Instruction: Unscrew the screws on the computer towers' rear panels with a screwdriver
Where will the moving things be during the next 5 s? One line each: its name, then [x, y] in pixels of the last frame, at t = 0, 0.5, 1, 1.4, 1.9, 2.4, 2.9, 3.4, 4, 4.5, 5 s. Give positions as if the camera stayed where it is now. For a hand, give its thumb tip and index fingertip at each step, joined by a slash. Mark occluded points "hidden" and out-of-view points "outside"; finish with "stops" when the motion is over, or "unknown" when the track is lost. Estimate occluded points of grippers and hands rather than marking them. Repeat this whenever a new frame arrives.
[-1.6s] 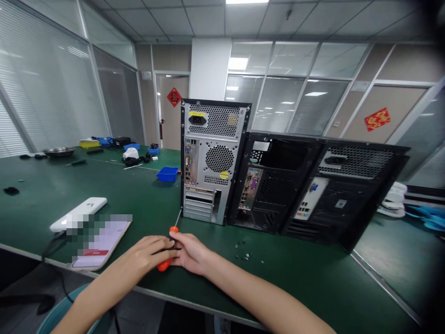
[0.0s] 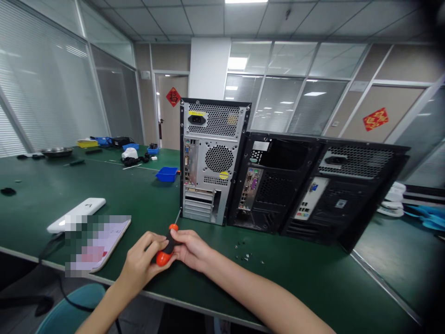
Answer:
left hand: [171, 251]/[168, 247] [168, 256]/[169, 251] [164, 256]/[170, 255] [163, 257]/[170, 258] [163, 258]/[167, 264] [167, 260]/[177, 262] [162, 260]/[180, 262] [163, 260]/[181, 258] [170, 254]/[170, 244] [169, 254]/[174, 246] [167, 256]/[174, 247]

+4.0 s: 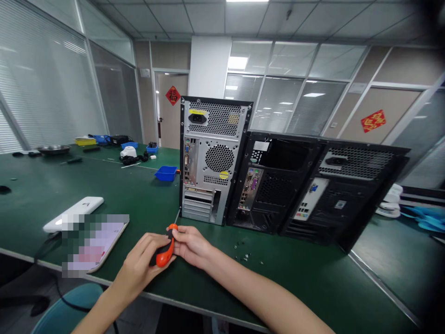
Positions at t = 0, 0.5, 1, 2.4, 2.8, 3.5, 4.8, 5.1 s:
orange and black screwdriver: [170, 239] [170, 239] [171, 240] [170, 241] [170, 240] [170, 242] [208, 244] [235, 239]
left hand: [170, 255]/[170, 245] [168, 256]/[174, 247] [167, 257]/[174, 248] [165, 257]/[175, 254] [164, 256]/[176, 256] [162, 259]/[179, 256] [196, 269]/[204, 261] [214, 268]/[218, 260]
right hand: [171, 232]/[168, 230] [171, 233]/[167, 231] [172, 234]/[167, 230] [170, 234]/[169, 239] [171, 235]/[168, 240] [171, 235]/[170, 240] [202, 239]/[196, 235] [229, 236]/[225, 229]

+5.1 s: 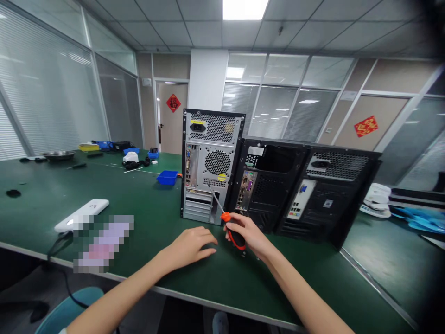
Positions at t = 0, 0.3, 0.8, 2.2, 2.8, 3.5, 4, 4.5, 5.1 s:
orange and black screwdriver: [230, 226] [239, 230] [243, 226] [241, 224] [244, 223] [244, 223] [272, 201] [298, 168] [287, 164]
small silver screw: hidden hidden hidden [209, 200] [208, 201] [208, 198] [229, 170] [254, 141] [248, 140]
left hand: [214, 251]/[217, 246] [226, 251]/[233, 249] [227, 247]/[226, 250] [209, 199]/[207, 197] [207, 200]/[207, 199] [207, 196]/[205, 195] [203, 154]/[205, 153] [211, 126]/[215, 110] [245, 143]/[235, 104]
right hand: [225, 224]/[222, 220] [235, 228]/[233, 224] [239, 225]/[236, 220] [240, 229]/[235, 212] [243, 227]/[242, 215] [246, 228]/[245, 220] [273, 209]/[274, 196] [296, 176]/[306, 163] [290, 171]/[296, 159]

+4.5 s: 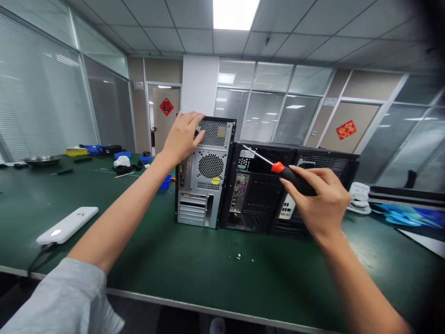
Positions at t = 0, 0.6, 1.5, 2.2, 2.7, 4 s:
orange and black screwdriver: [284, 172] [274, 168] [265, 165] [251, 159] [246, 153] [252, 156]
small silver screw: [244, 147] [239, 146] [231, 144] [228, 143] stops
left hand: [203, 132]/[207, 117] [236, 148]/[226, 112] [235, 146]/[224, 113] [233, 145]/[223, 114] stops
right hand: [283, 180]/[292, 167] [277, 175]/[282, 164] [269, 172]/[270, 163] [257, 166]/[252, 163] [252, 159]/[251, 171] [267, 160]/[263, 166]

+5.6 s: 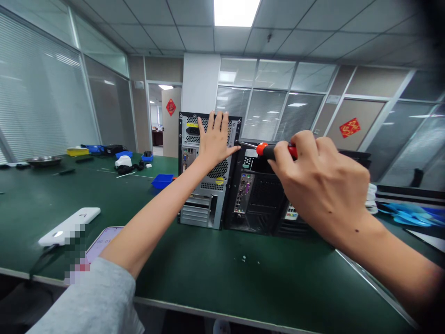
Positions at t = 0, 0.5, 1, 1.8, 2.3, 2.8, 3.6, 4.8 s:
right hand: [280, 161]/[279, 156] [280, 160]/[280, 160] [278, 157]/[278, 159] [293, 158]/[282, 160] [299, 153]/[283, 156] [295, 158]/[283, 153] [278, 159]/[278, 157] [280, 153]/[278, 158]

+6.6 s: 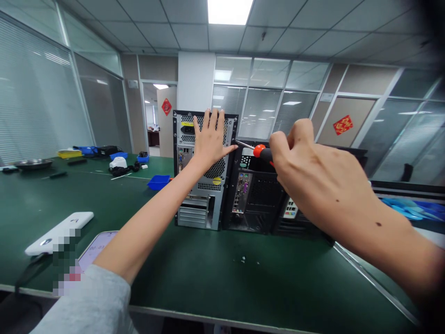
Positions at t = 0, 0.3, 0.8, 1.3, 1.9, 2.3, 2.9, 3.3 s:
orange and black screwdriver: [266, 154] [267, 145] [265, 147] [266, 146] [264, 147] stops
right hand: [290, 159]/[275, 153] [289, 148]/[276, 151] [282, 155]/[270, 149] [287, 154]/[274, 147] [277, 158]/[271, 151] [272, 158]/[272, 154] [269, 154]/[275, 156] [269, 155]/[284, 166]

